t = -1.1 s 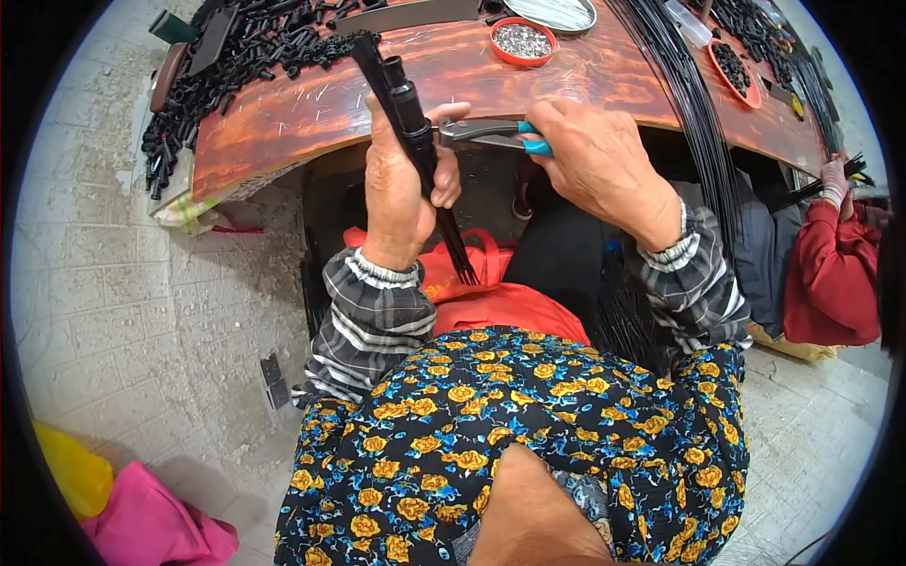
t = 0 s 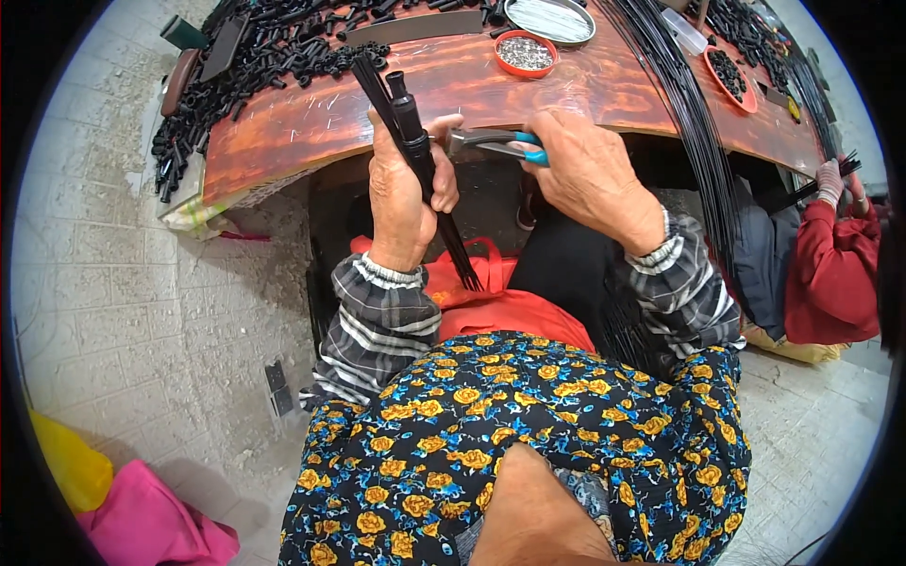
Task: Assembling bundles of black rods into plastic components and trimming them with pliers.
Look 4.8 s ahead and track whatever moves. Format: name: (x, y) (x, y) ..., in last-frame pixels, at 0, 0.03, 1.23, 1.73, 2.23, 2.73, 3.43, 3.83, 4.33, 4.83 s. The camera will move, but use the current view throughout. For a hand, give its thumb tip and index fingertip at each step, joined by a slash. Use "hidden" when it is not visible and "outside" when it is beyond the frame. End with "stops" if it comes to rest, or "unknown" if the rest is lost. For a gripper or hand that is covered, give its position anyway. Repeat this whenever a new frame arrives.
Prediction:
blue-handled pliers: (504, 143) (509, 142) (482, 84) stops
bundle of black rods with plastic fitting: (423, 173) (423, 173) (224, 131) (267, 215) (334, 206) (537, 154) (451, 154) (472, 148) (461, 148) (458, 146)
left hand: (368, 117)/(459, 123) (370, 118)/(456, 120) (240, 93)/(250, 73) (99, 224)/(112, 185) (106, 239)/(120, 203) (438, 224)/(451, 234) (436, 68)/(421, 36) (457, 75)/(453, 38) (406, 33)/(412, 42) (400, 38)/(424, 24)
right hand: (529, 156)/(540, 135) (533, 157)/(544, 135) (461, 220)/(488, 219) (428, 271)/(417, 240) (425, 276)/(405, 219) (478, 208)/(481, 202) (474, 92)/(464, 91) (454, 50)/(452, 45) (429, 57)/(451, 51) (451, 45)/(435, 30)

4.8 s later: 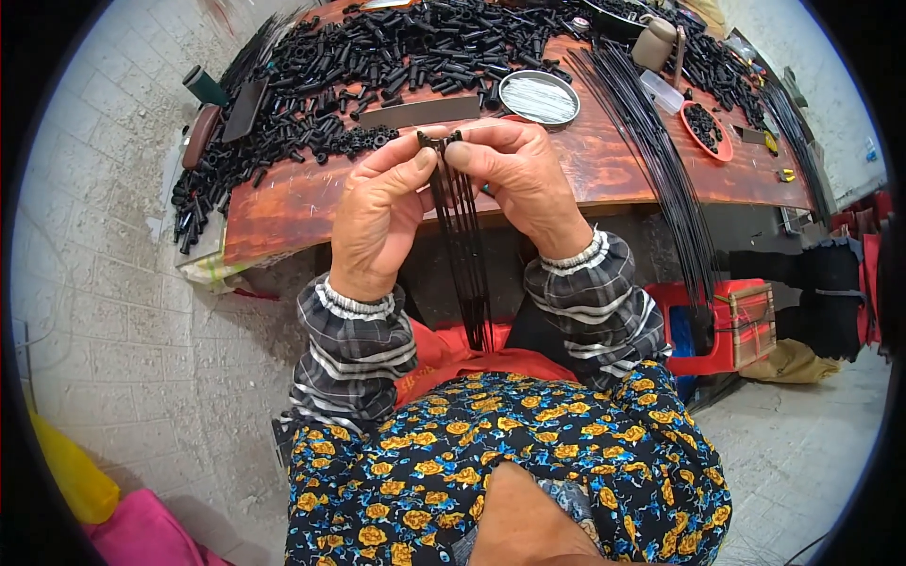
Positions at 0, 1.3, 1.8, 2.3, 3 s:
left hand: (414, 146)/(433, 131) (411, 146)/(426, 131) (401, 144)/(405, 136) (390, 143)/(404, 139) (416, 180)/(413, 159)
right hand: (456, 153)/(442, 137) (441, 167)/(437, 157) (426, 178)/(453, 181) (435, 171)/(443, 168) (468, 138)/(453, 138)

